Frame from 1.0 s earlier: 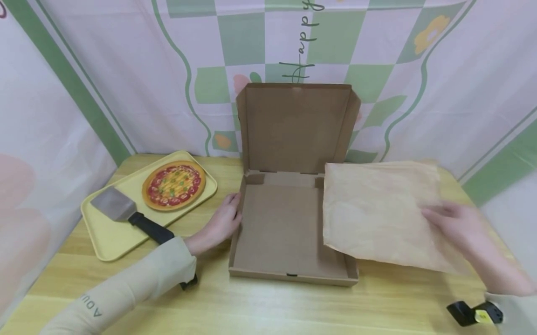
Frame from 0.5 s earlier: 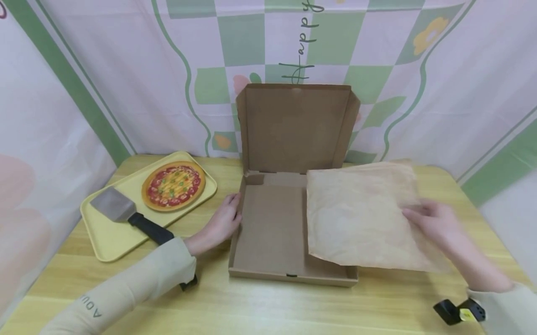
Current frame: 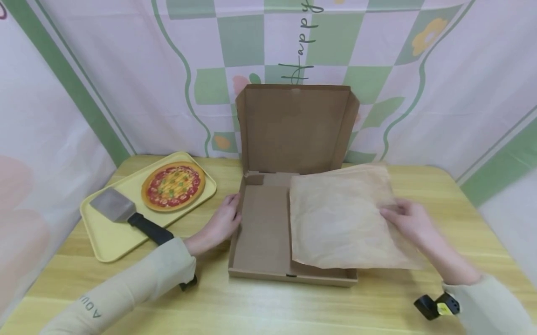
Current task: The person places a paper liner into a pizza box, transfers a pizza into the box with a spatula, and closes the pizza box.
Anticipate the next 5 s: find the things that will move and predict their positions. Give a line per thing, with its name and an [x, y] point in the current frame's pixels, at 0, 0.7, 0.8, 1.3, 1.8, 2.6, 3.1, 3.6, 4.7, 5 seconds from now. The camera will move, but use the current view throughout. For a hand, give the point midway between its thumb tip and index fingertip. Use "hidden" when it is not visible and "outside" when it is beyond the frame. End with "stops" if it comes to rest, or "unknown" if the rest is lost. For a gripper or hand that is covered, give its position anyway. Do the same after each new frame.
brown paper liner: [346, 219] [331, 222] [328, 222] [312, 226] [300, 227] [289, 231] stops
left hand: [250, 202] [251, 202] [251, 202] [250, 202] [250, 202] [250, 202] [250, 202] [250, 201] [246, 205] [238, 204]
right hand: [394, 206] [375, 209] [372, 210] [358, 209] [347, 209] [340, 216] [342, 219] [342, 215] [357, 209] [357, 209]

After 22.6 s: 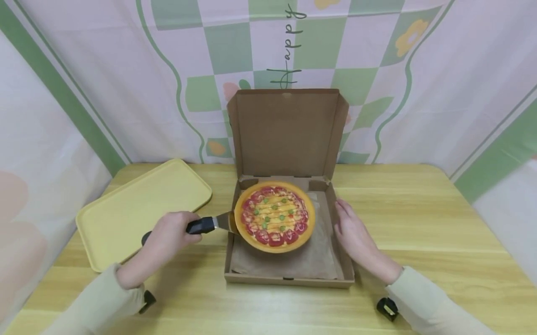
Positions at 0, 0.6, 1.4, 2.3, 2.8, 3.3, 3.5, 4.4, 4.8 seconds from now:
metal spatula with black handle: [212, 223] [215, 223] [215, 222] [198, 219] [185, 217] [172, 216] [164, 217] [161, 206] [150, 208]
left hand: [211, 230] [212, 231] [210, 230] [188, 225] [176, 221] [158, 218] [149, 222] [160, 222] [156, 221]
right hand: [349, 212] [344, 193] [347, 183] stops

